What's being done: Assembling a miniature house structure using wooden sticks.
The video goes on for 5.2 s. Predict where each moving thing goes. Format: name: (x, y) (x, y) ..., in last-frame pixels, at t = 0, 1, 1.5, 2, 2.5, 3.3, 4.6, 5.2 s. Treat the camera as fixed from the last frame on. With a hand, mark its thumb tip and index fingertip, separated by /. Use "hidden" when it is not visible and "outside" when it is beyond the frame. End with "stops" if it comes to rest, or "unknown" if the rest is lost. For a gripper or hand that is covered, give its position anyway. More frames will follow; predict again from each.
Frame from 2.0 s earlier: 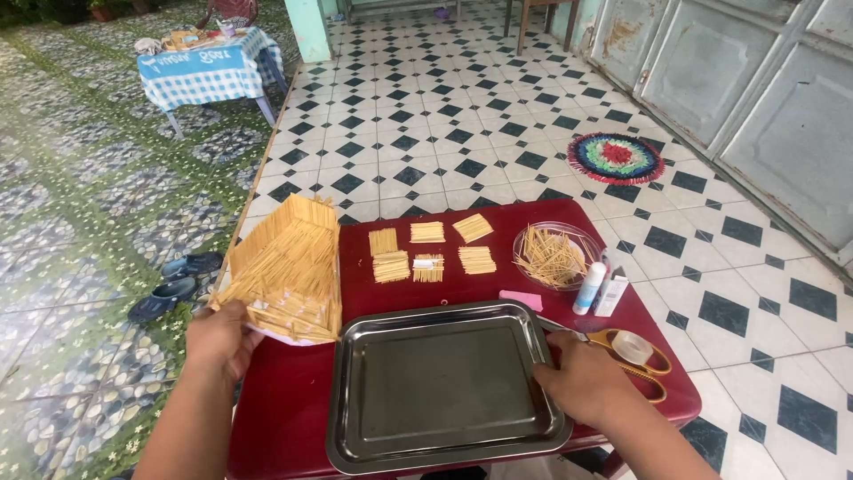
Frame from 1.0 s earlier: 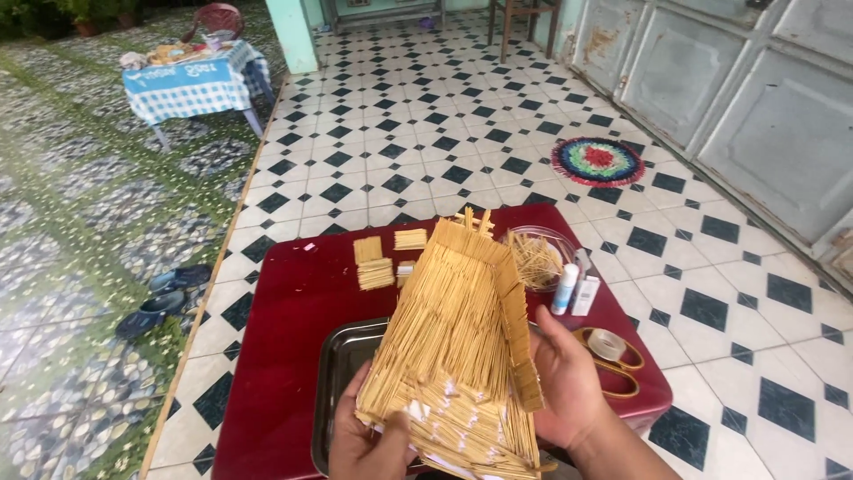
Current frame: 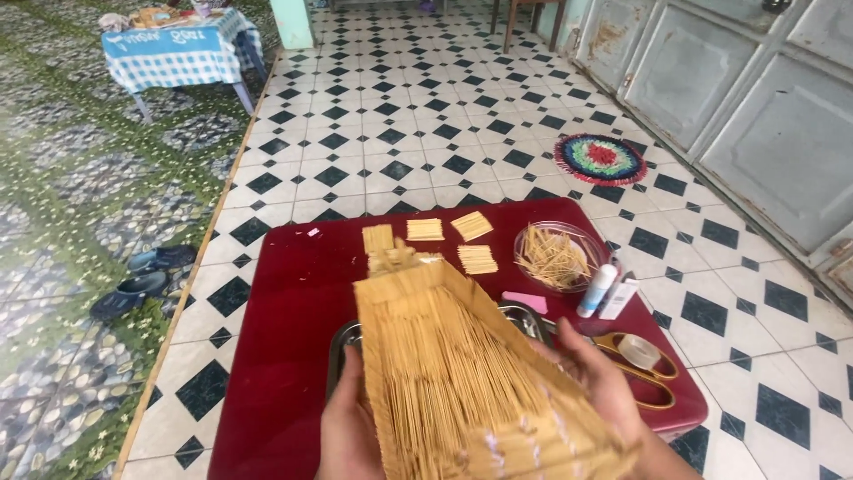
miniature stick house on white base: (467, 380) (438, 330) (445, 343) (444, 343) (445, 339) (449, 338) (478, 393) (441, 370)
left hand: (349, 347)/(359, 337) (296, 362)/(336, 316) (283, 354)/(332, 337) (308, 353)/(358, 336) (311, 352)/(357, 337) (299, 334)/(357, 330) (358, 369)/(425, 380) (358, 357)/(405, 329)
right hand: (564, 323)/(511, 341) (566, 328)/(519, 314) (563, 327)/(528, 313) (567, 320)/(519, 322) (567, 320)/(526, 324) (566, 314)/(521, 314) (552, 324)/(520, 348) (516, 357)/(482, 377)

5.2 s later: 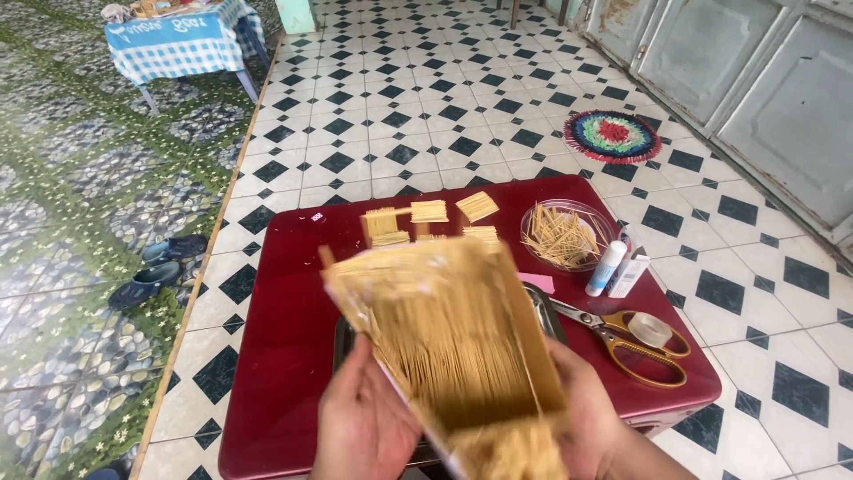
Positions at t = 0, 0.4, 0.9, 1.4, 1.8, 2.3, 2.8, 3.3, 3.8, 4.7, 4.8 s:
miniature stick house on white base: (446, 349) (405, 315) (421, 325) (424, 321) (423, 316) (424, 319) (430, 325) (429, 319) (443, 321) stops
left hand: (361, 337)/(409, 309) (237, 332)/(342, 270) (284, 324)/(337, 315) (294, 331)/(322, 333) (292, 329)/(349, 323) (296, 320)/(340, 317) (294, 321)/(332, 306) (298, 317)/(328, 305) (322, 333)/(330, 307) (311, 308)/(320, 287) (309, 304)/(317, 284)
right hand: (523, 335)/(488, 355) (567, 305)/(500, 336) (589, 296)/(541, 298) (569, 299)/(529, 293) (571, 293)/(521, 292) (562, 297)/(529, 294) (578, 293)/(543, 292) (558, 299)/(525, 300) (581, 288)/(544, 299) (585, 281)/(573, 236) (588, 278)/(577, 228)

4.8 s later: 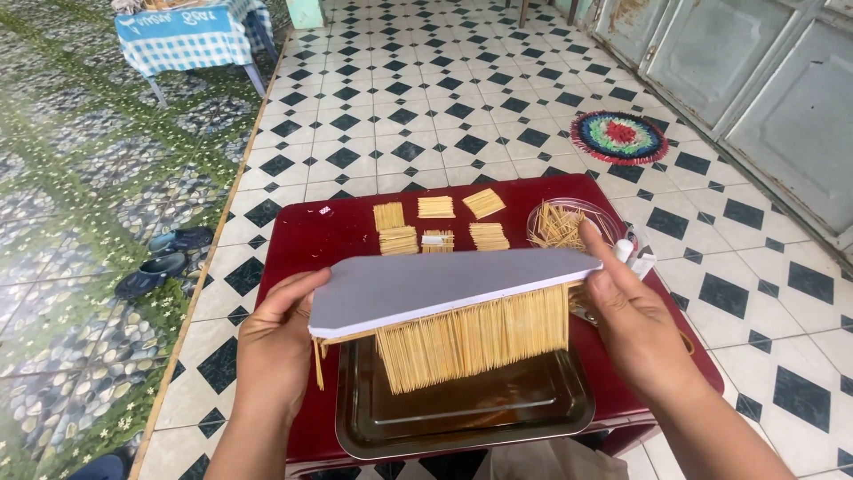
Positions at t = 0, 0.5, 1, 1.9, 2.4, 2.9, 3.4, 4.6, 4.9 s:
miniature stick house on white base: (453, 309) (471, 295) (473, 297) (412, 279) (437, 248) (412, 230) (451, 317) (472, 293) (468, 310)
left hand: (319, 295)/(327, 276) (333, 315)/(338, 277) (334, 310)/(340, 278) (251, 213)/(277, 191) (358, 57)/(398, 39) (331, 69)/(364, 42) (245, 319)/(286, 266) (340, 281)/(346, 258) (327, 277)/(337, 262)
right hand: (597, 274)/(588, 226) (599, 283)/(603, 197) (600, 289)/(609, 189) (574, 361)/(576, 256) (518, 381)/(525, 277) (544, 373)/(535, 271) (615, 314)/(585, 261) (614, 266)/(578, 288) (625, 264)/(581, 234)

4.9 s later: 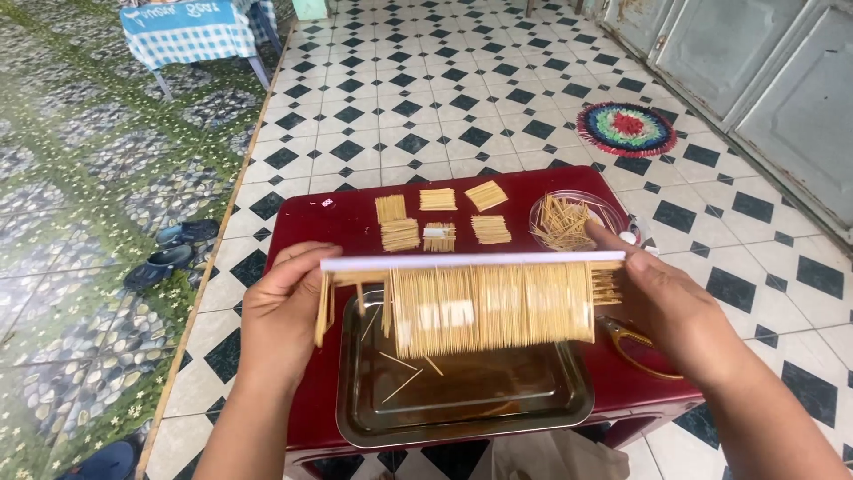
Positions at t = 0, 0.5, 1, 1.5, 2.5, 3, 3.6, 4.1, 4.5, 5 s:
miniature stick house on white base: (469, 300) (480, 270) (471, 288) (458, 320) (414, 298) (406, 283) (419, 297) (447, 304) (416, 284) (424, 289)
left hand: (329, 267)/(339, 252) (309, 261)/(315, 246) (323, 264)/(337, 251) (331, 301)/(347, 293) (303, 296)/(332, 303) (296, 294)/(308, 248) (332, 321)/(343, 275) (350, 361)/(394, 292) (343, 312)/(338, 264) (345, 311)/(350, 293)
right hand: (629, 254)/(585, 225) (688, 274)/(659, 183) (638, 254)/(598, 293) (603, 266)/(568, 318) (591, 263)/(520, 319) (587, 263)/(525, 282) (597, 260)/(518, 272) (609, 254)/(539, 266) (608, 254)/(536, 272) (577, 279)/(535, 282)

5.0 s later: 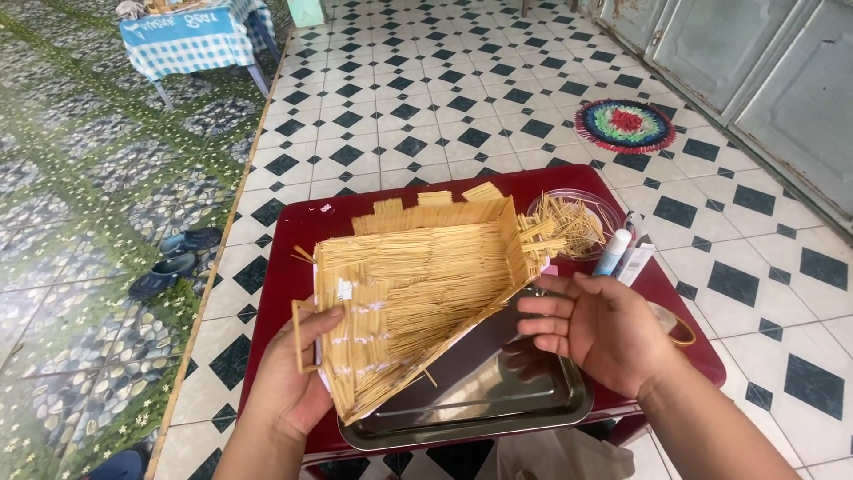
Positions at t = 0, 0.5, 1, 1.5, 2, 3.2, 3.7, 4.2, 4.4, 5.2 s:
miniature stick house on white base: (420, 293) (289, 252) (281, 258) (286, 260) (295, 244) stops
small glued strip of sticks: hidden (414, 334) (414, 334) (414, 334) (414, 334) (428, 324) (464, 353) (461, 349) stops
left hand: (344, 317)/(349, 298) (255, 307)/(250, 278) (270, 304)/(244, 281) (286, 327)/(250, 311) (306, 333)/(222, 310) (417, 336)/(409, 341) (465, 362)/(467, 352) stops
right hand: (575, 279)/(534, 283) (573, 284)/(535, 280) (572, 287)/(533, 284) (568, 287)/(532, 288) (562, 293)/(527, 293) (518, 329)/(498, 327) (481, 369)/(480, 371) (480, 372)/(477, 371) stops

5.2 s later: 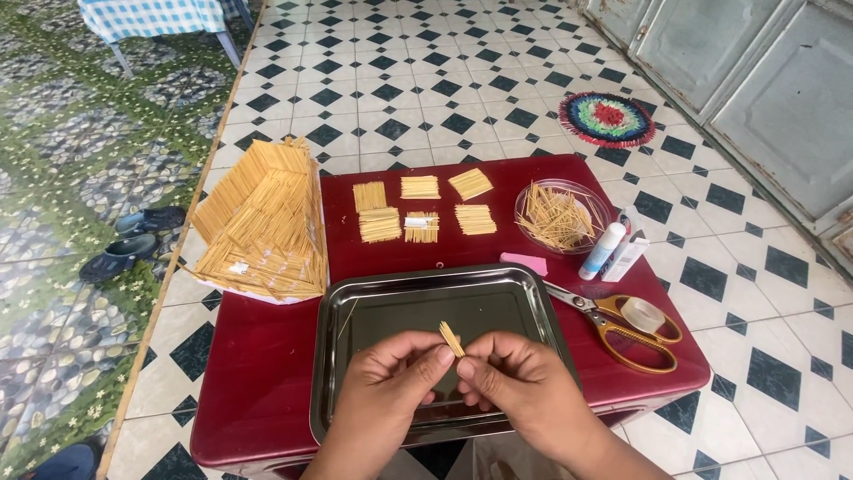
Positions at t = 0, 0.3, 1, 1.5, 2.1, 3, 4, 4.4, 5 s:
small glued strip of sticks: (452, 340) (455, 346) (456, 350) (454, 349) (421, 236) stops
single thin wooden stick: (407, 364) (407, 364) (407, 364) (407, 364) (407, 364) (420, 366) (486, 289) (491, 283) (476, 296)
left hand: (451, 353)/(458, 348) (459, 359)/(461, 352) (448, 353)/(454, 339) (445, 348)/(449, 342) (387, 326)/(400, 312) (403, 367)/(398, 371) (367, 311)/(402, 307) (391, 316)/(411, 311) (405, 323)/(422, 318)
right hand: (462, 367)/(462, 372) (454, 374)/(464, 373) (465, 366)/(480, 357) (466, 363)/(464, 354) (532, 287)/(517, 257) (504, 315)/(485, 303) (495, 316)/(486, 314) (504, 305)/(489, 310) (490, 320)/(484, 322)

